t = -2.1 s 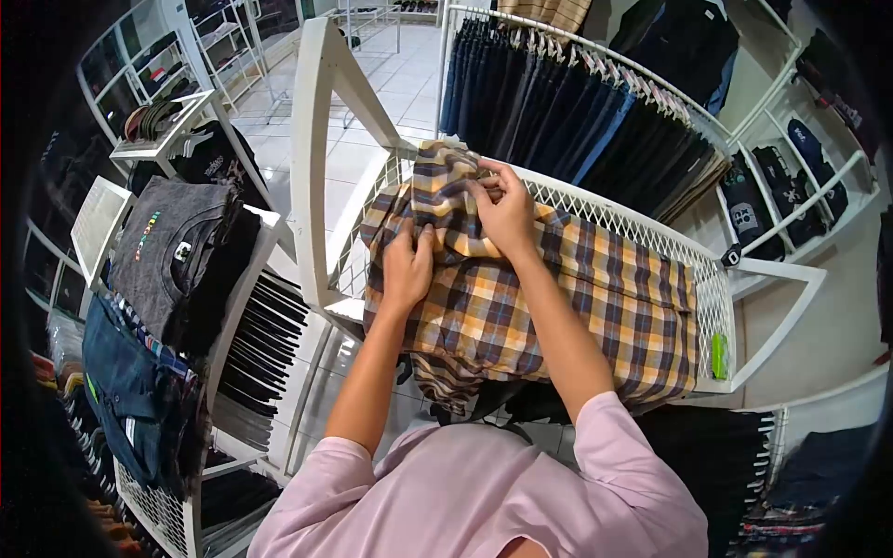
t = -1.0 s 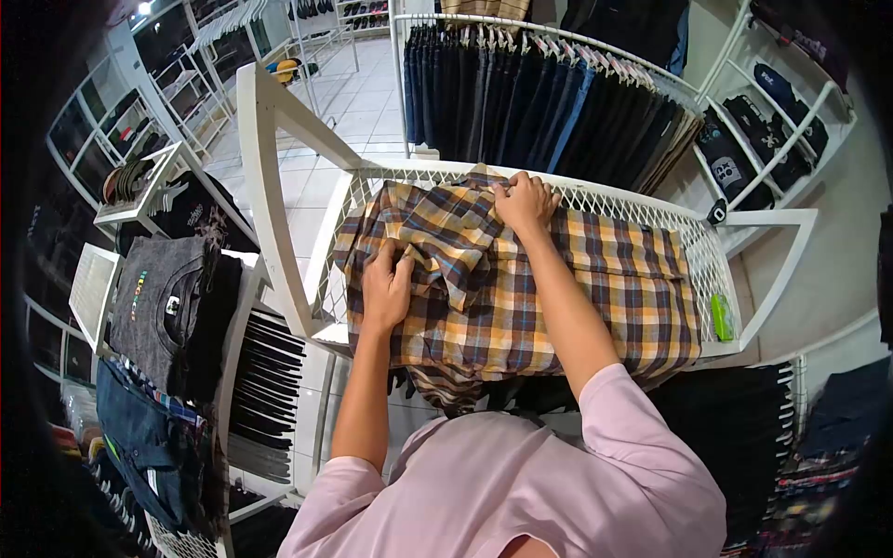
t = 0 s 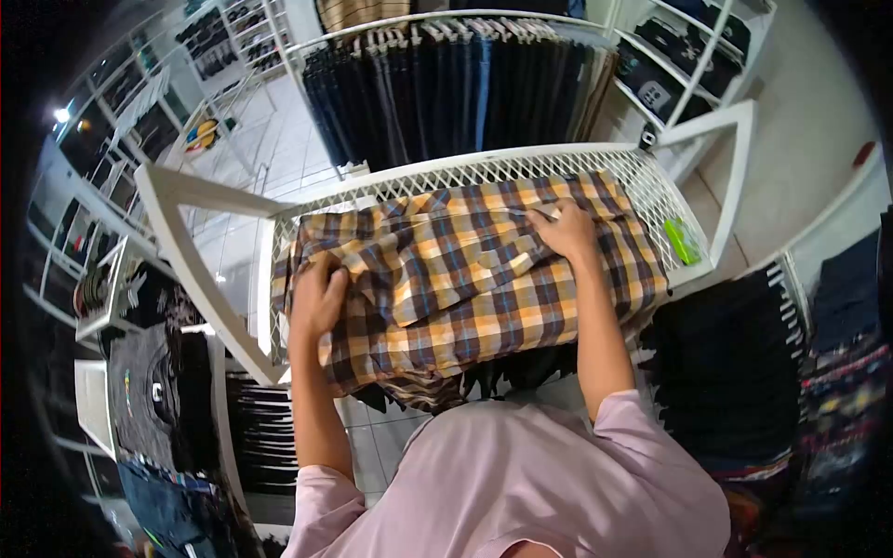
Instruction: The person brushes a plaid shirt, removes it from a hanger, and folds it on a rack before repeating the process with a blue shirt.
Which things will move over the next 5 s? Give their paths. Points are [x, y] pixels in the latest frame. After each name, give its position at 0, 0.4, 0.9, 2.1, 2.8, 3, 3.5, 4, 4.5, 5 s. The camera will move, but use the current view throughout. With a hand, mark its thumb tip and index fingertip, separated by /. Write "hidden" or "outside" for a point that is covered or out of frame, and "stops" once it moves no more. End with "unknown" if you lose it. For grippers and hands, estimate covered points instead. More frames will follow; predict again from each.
yellow and brown plaid shirt: [467, 279] [474, 274] [479, 273] [459, 262] [472, 280] [469, 282] [454, 291] [479, 289] [499, 308] [491, 269]
left hand: [341, 269]/[338, 267] [335, 220]/[332, 227] [328, 212]/[313, 217] [270, 173]/[259, 191] [374, 241]/[340, 216] [369, 248]/[340, 220] [340, 397]/[318, 395] [420, 428]/[411, 419] [390, 497]/[372, 468] [263, 311]/[280, 290]
right hand: [531, 216]/[558, 208] [600, 206]/[607, 210] [607, 189]/[615, 189] [628, 134]/[635, 137] [568, 189]/[592, 173] [575, 192]/[597, 175] [588, 332]/[597, 316] [571, 346]/[583, 334] [646, 326]/[651, 319] [655, 230]/[657, 216]

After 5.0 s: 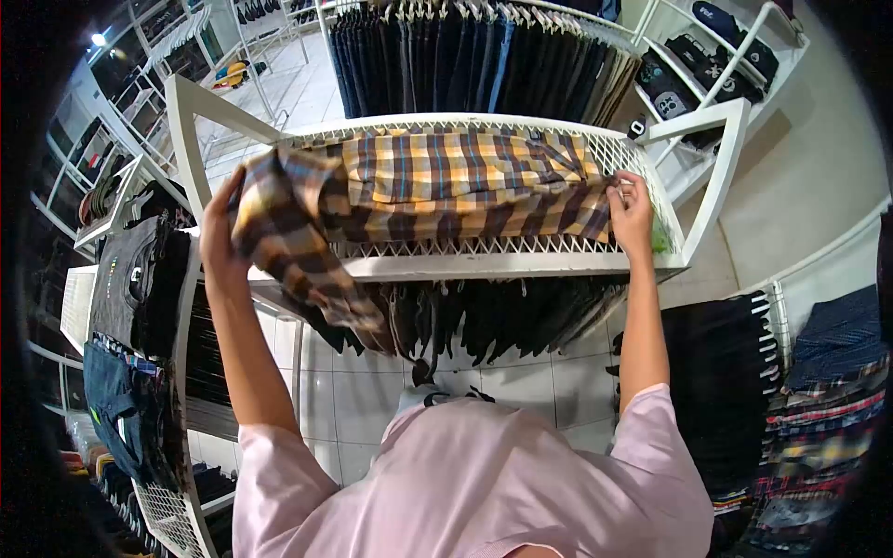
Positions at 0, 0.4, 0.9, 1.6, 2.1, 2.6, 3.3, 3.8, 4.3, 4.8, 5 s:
yellow and brown plaid shirt: [433, 188] [424, 179] [443, 180] [430, 165] [386, 184] [390, 176] [417, 171] [419, 168] [460, 178] [436, 153] [389, 146]
left hand: [234, 175]/[251, 163] [294, 167]/[291, 167] [395, 222]/[391, 193] [383, 230]/[378, 206] [327, 294]/[334, 296] [311, 200]/[294, 163] [324, 212]/[328, 180] [367, 222]/[353, 198] [593, 227]/[591, 209] [489, 152]/[489, 152] [336, 157]/[345, 164]
right hand: [611, 190]/[615, 179] [574, 177]/[593, 164] [593, 218]/[603, 210] [549, 202]/[558, 194] [363, 314]/[371, 297] [402, 115]/[400, 112] [564, 155]/[580, 148] [574, 197]/[597, 184] [573, 139]/[576, 133] [535, 70]/[524, 71] [437, 37]/[422, 39]

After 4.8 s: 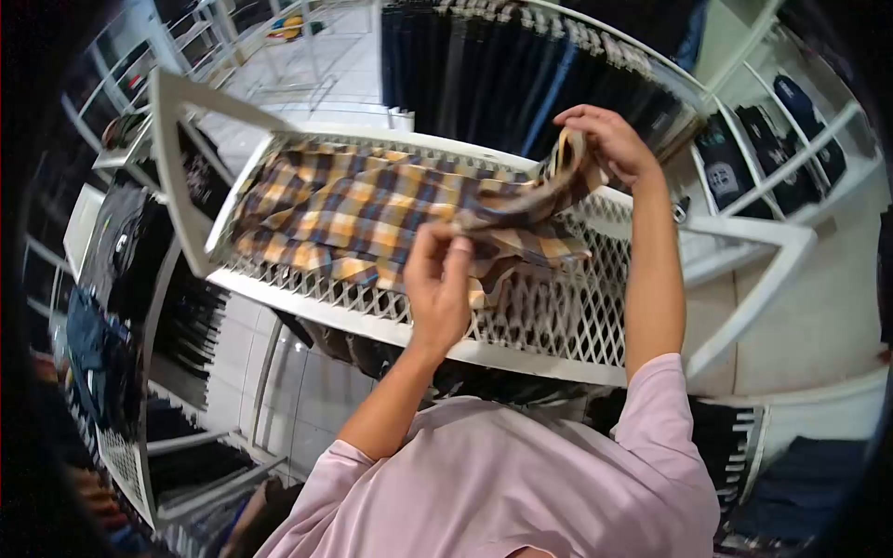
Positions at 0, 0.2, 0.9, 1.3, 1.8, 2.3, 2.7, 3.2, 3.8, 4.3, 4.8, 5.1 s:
yellow and brown plaid shirt: [412, 212] [353, 198] [308, 214] [307, 210] [306, 210] [308, 206] [280, 84] [358, 259] [367, 256] [368, 252] [356, 254] [354, 253]
left hand: [460, 242]/[462, 241] [276, 214]/[286, 224] [233, 209]/[223, 210] [231, 223]/[223, 222] [235, 225]/[228, 223] [222, 218]/[216, 216] [143, 125]/[136, 106] [356, 369]/[345, 333] [323, 200]/[307, 180] [283, 195]/[279, 186] [258, 215]/[259, 204] [249, 211]/[251, 205]
right hand: [570, 125]/[557, 121] [441, 61]/[425, 59] [298, 129]/[310, 129] [292, 132]/[304, 130] [288, 142]/[300, 128] [289, 120]/[298, 113] outside [476, 239]/[452, 230] [335, 183]/[339, 175] [330, 173]/[343, 150] stops

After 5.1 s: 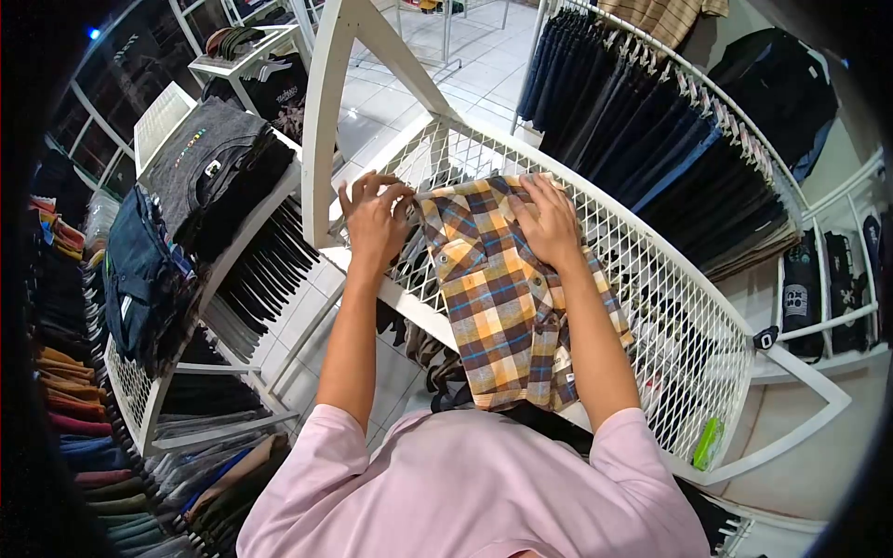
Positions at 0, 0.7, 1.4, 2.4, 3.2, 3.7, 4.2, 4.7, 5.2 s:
yellow and brown plaid shirt: [511, 290] [511, 299] [539, 339] [596, 361] [623, 402] [607, 435] [589, 444] [592, 493] [278, 310]
left hand: [405, 200]/[408, 194] [448, 253]/[432, 217] [484, 366]/[487, 350] [432, 400]/[485, 386] [492, 422]/[541, 403] [548, 439]/[552, 408] [536, 490]/[510, 435] outside/[429, 488] [185, 334]/[199, 299]
right hand: [514, 201]/[526, 178] [529, 196]/[532, 181] [619, 378]/[635, 350] [664, 382]/[667, 357] [657, 442]/[659, 410] [680, 426]/[664, 410] [662, 435]/[636, 412] [702, 333]/[641, 294] [337, 205]/[324, 205]

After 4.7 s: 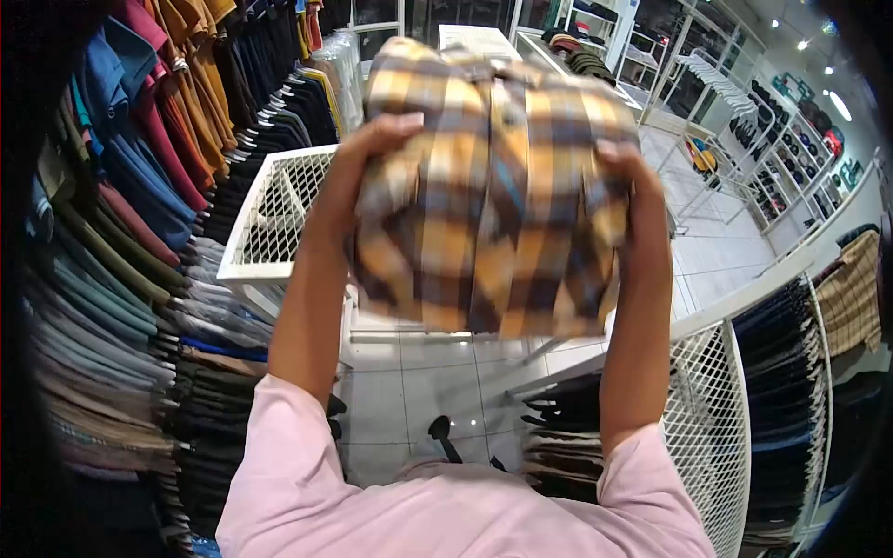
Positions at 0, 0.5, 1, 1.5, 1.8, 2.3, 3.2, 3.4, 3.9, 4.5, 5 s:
yellow and brown plaid shirt: [491, 195] [421, 139] [419, 137] [431, 172] [431, 170] [417, 132] stops
left hand: [408, 124]/[432, 127] [371, 117]/[386, 120] [365, 84]/[343, 72] [424, 112]/[413, 102] [422, 113]/[412, 105] [426, 234]/[409, 191] [597, 540]/[617, 528] outside unknown
right hand: [605, 147]/[584, 146] [479, 121]/[474, 128] [492, 81]/[521, 84] [438, 109]/[454, 100] [438, 110]/[453, 102] [463, 213]/[471, 188] outside outside unknown

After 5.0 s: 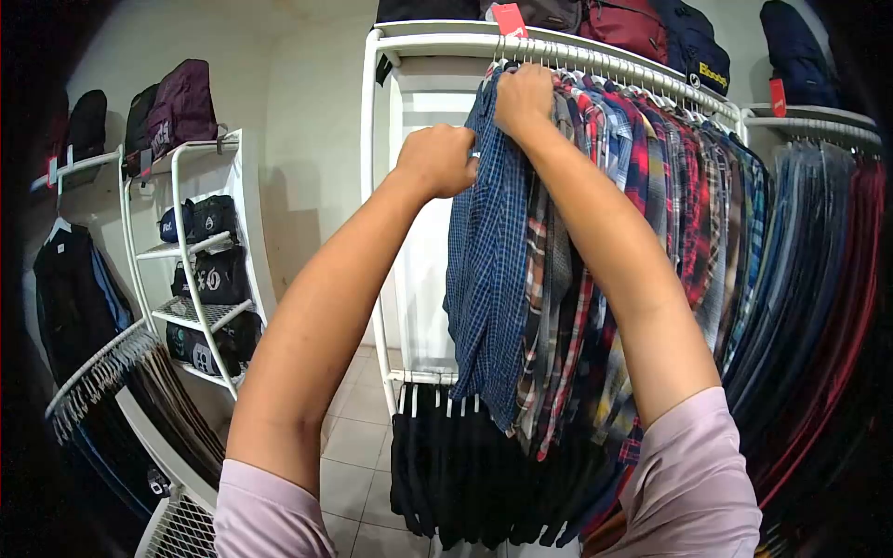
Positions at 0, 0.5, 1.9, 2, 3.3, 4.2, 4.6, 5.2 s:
blue checked shirt on a white hanger: [488, 244] [451, 241] [468, 482] [474, 501] outside hidden hidden hidden
left hand: [468, 162]/[463, 149] [415, 166]/[406, 156] [346, 336]/[316, 288] [348, 372]/[317, 355] unknown
right hand: [504, 95]/[512, 85] [453, 93]/[456, 89] [629, 379]/[652, 332] [639, 401]/[663, 359] outside unknown

